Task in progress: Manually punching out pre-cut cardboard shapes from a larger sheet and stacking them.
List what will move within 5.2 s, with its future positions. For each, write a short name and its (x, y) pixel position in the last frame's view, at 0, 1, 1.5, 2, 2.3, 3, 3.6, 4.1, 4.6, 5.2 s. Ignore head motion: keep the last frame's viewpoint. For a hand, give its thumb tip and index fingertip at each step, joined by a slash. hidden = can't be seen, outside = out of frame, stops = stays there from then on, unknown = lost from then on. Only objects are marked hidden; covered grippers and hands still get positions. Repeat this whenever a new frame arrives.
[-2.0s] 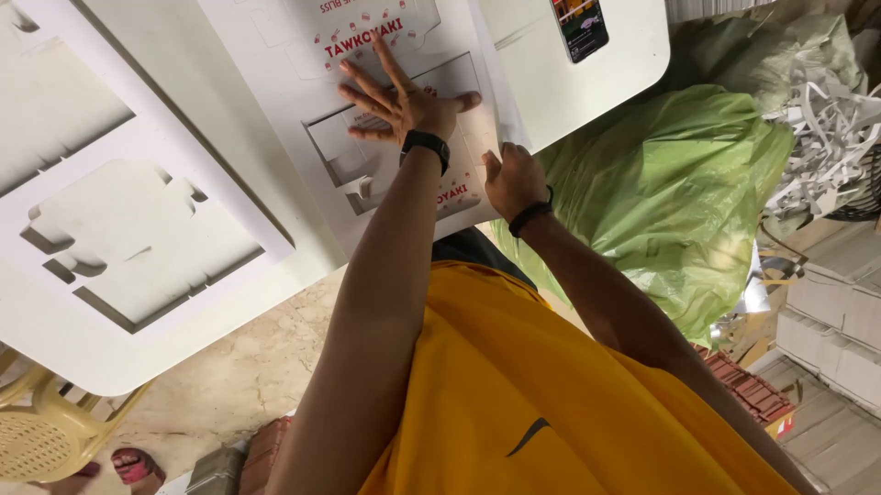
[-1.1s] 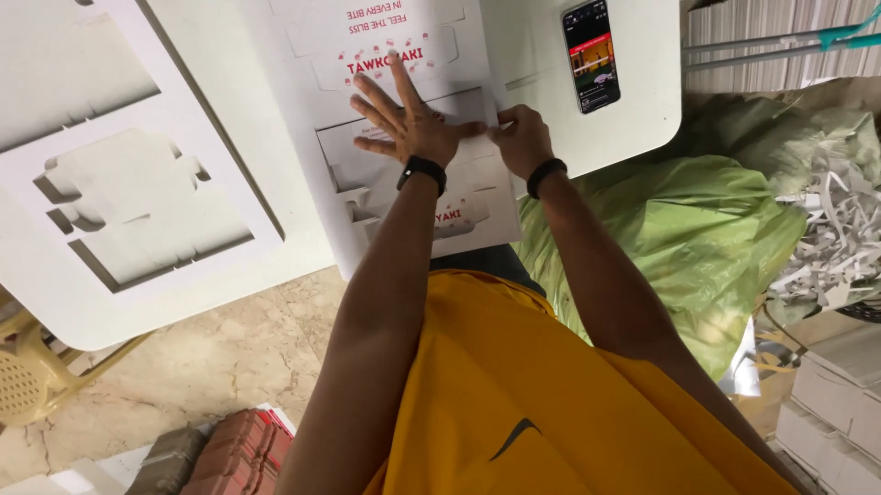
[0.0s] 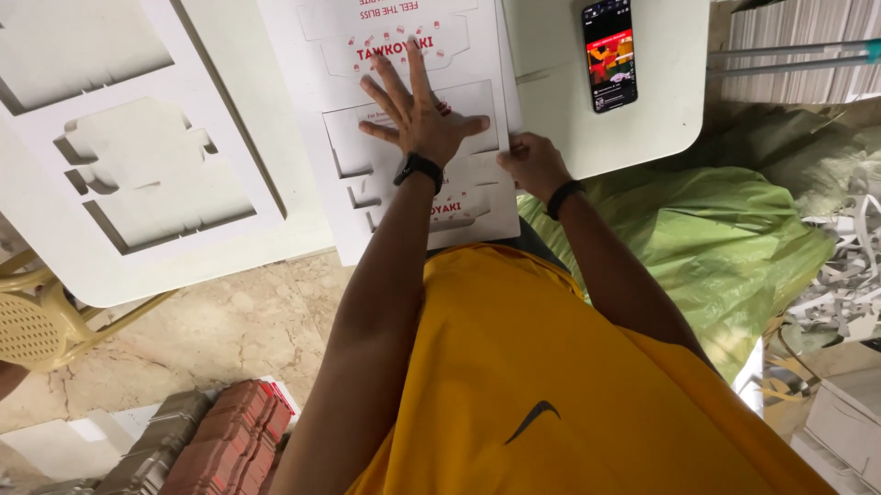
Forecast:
bunch of printed Tawkoyaki box blanks: (417, 157) (417, 157) (417, 157) (417, 157) (417, 157) (417, 157) (409, 152) (410, 143) (631, 185) outside
left hand: (486, 131)/(408, 44) (498, 179)/(425, 98) (494, 180)/(429, 97) (486, 176)/(430, 98) (485, 181)/(431, 94) (485, 173)/(429, 94) (445, 250)/(441, 222) (432, 224)/(436, 193) (441, 239)/(441, 206) (462, 248)/(462, 214)
right hand: (500, 158)/(500, 156) (499, 166)/(508, 164) (492, 171)/(504, 169) (483, 162)/(509, 179) (480, 166)/(512, 186) (476, 150)/(483, 169) (511, 162)/(502, 174) (455, 204)/(462, 206) (660, 229)/(673, 223) outside

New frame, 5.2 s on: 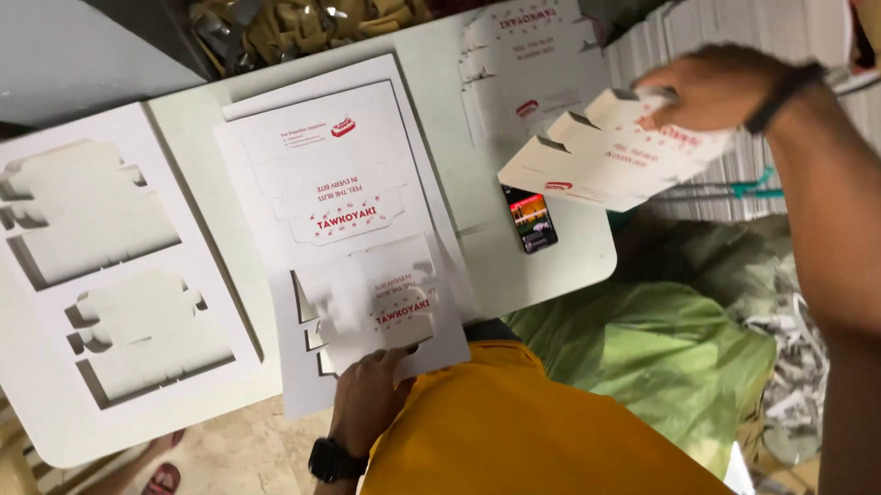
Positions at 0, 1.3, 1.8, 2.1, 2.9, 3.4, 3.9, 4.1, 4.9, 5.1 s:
stack of white die-cut cardboard sheets: (351, 241) (392, 187) outside (421, 331) (369, 394) (296, 413) (324, 406) (305, 371) (338, 324) (340, 317)
bunch of printed Tawkoyaki box blanks: (619, 148) (493, 162) stops
left hand: (411, 383)/(410, 351) (460, 289)/(437, 251) outside unknown
right hand: (644, 121)/(638, 89) (488, 290)/(482, 269) (442, 328)/(499, 268) (491, 319)/(507, 264) (431, 348)/(434, 301) (402, 414)/(411, 408) (381, 408)/(370, 427) (372, 369)/(370, 365) (474, 342)/(493, 308) (477, 345)/(489, 313)

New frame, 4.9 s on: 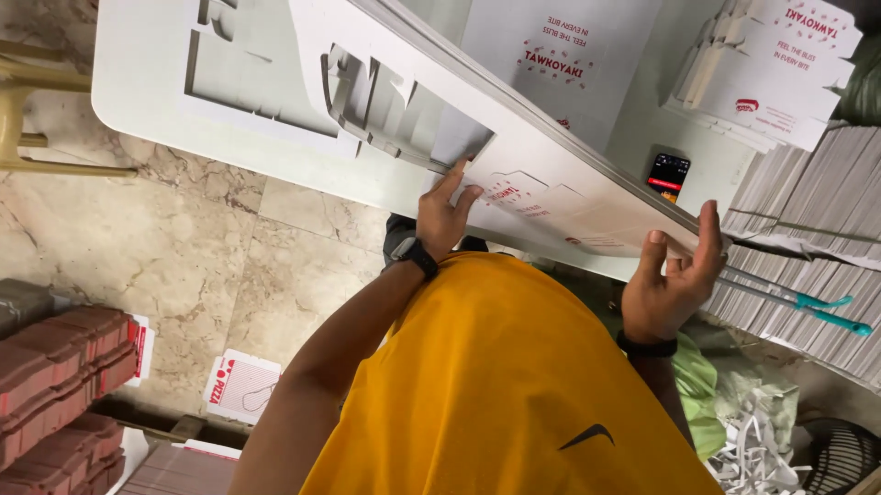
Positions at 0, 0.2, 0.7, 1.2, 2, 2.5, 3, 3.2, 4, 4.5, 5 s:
stack of white die-cut cardboard sheets: (502, 151) (501, 149) (471, 156) (542, 82) (505, 109) (509, 110) stops
left hand: (477, 188)/(466, 157) (478, 188)/(466, 161) (477, 183)/(472, 172) (491, 109)/(493, 75) (627, 370)/(645, 370) (614, 320)/(636, 305) (561, 259)/(586, 233) (414, 164)/(401, 145) (428, 193)/(411, 185) (427, 178)/(414, 165) (425, 171)/(408, 167)
right hand: (662, 231)/(711, 211) (660, 237)/(695, 215) (627, 262)/(662, 251) (641, 233)/(652, 227) (547, 218)/(547, 220) (552, 216)/(554, 216) (556, 225)/(551, 233) (563, 210)/(567, 212) (472, 199)/(472, 214) (431, 174)/(444, 205) (434, 162)/(444, 189)

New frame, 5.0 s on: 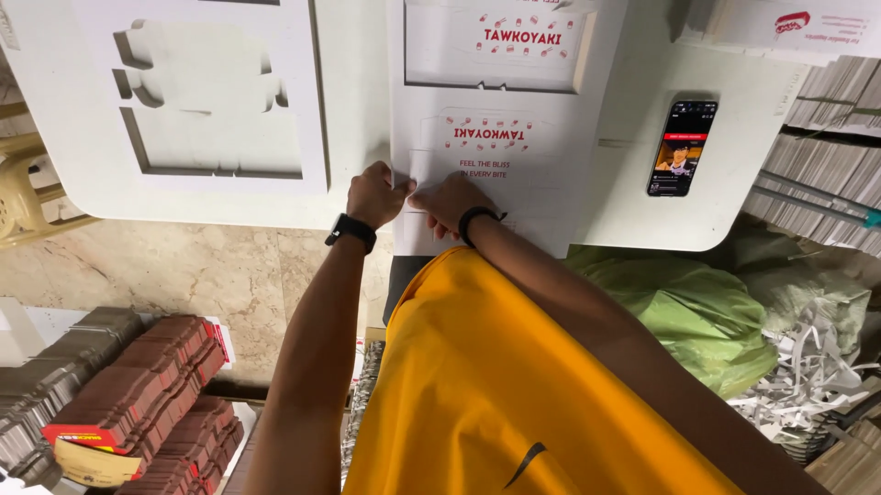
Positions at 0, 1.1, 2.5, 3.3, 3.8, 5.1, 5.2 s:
stack of white die-cut cardboard sheets: (490, 99) (488, 97) (484, 122) (477, 110) (478, 95) (482, 106) (482, 106)
left hand: (412, 187)/(394, 184) (415, 209)/(393, 216) (367, 251)/(396, 234) (362, 252)/(395, 242) (391, 226)/(376, 222) (504, 248)/(540, 158) (512, 252)/(543, 159)
right hand: (410, 203)/(427, 229) (417, 213)/(425, 227) (448, 245)/(473, 257) (442, 240)/(459, 242) (450, 233)/(458, 234) (537, 234)/(522, 260) (542, 240)/(529, 268)

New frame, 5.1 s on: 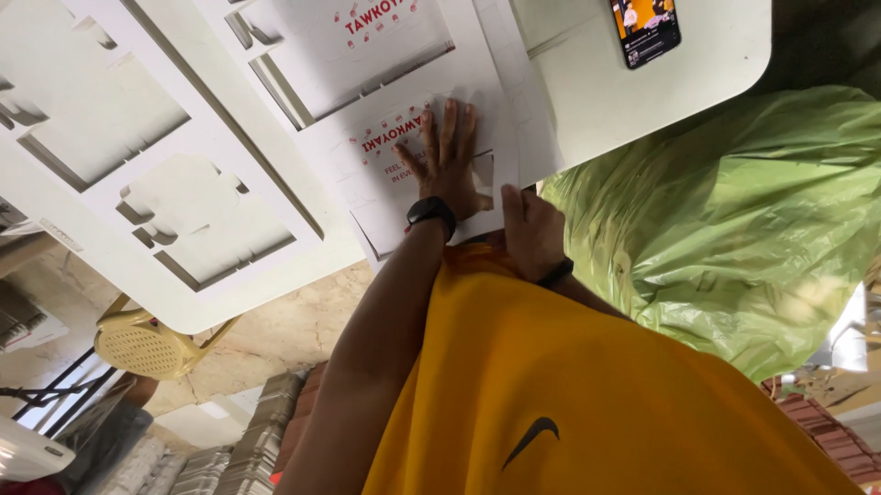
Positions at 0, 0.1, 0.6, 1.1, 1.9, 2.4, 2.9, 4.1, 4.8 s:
left hand: (491, 212)/(468, 112) (498, 213)/(470, 111) (342, 158)/(292, 142) (339, 162)/(329, 170) (326, 158)/(312, 150) (329, 152)/(321, 154) (333, 144)/(294, 101) (373, 102)/(382, 85) (392, 96)/(391, 81)
right hand: (502, 188)/(508, 218) (510, 191)/(519, 222) (495, 149)/(521, 146) (355, 171)/(374, 191) (341, 162)/(359, 178) (340, 162)/(356, 177) (345, 153)/(354, 173) (402, 130)/(403, 161) (386, 115)/(397, 139)

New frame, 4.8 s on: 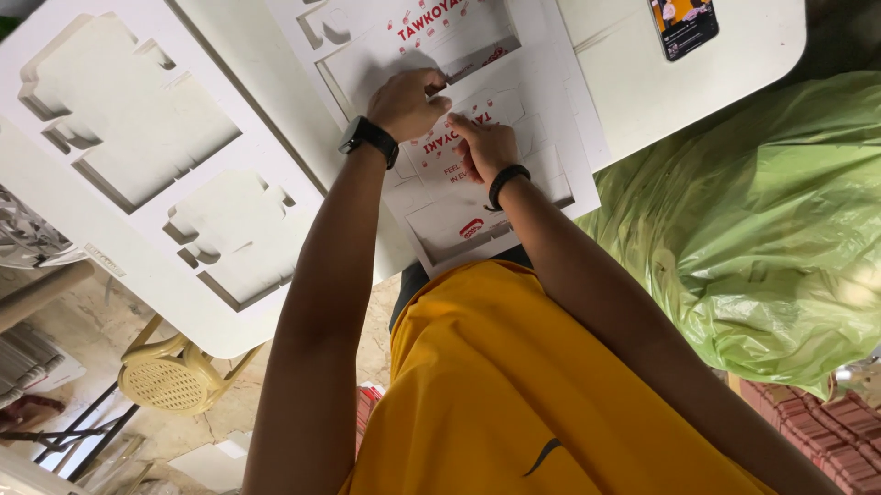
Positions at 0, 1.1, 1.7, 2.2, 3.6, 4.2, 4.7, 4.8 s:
left hand: (447, 99)/(443, 86) (460, 108)/(448, 90) (457, 119)/(448, 110) (437, 132)/(442, 84) (460, 141)/(429, 111) (398, 169)/(392, 179) (402, 173)/(388, 188) (393, 189)/(389, 187)
right hand: (447, 116)/(457, 139) (452, 129)/(463, 134) (457, 139)/(465, 149) (447, 120)/(452, 138) (432, 158)/(430, 180) (397, 172)/(416, 190) (408, 166)/(420, 183) (406, 163)/(417, 183)

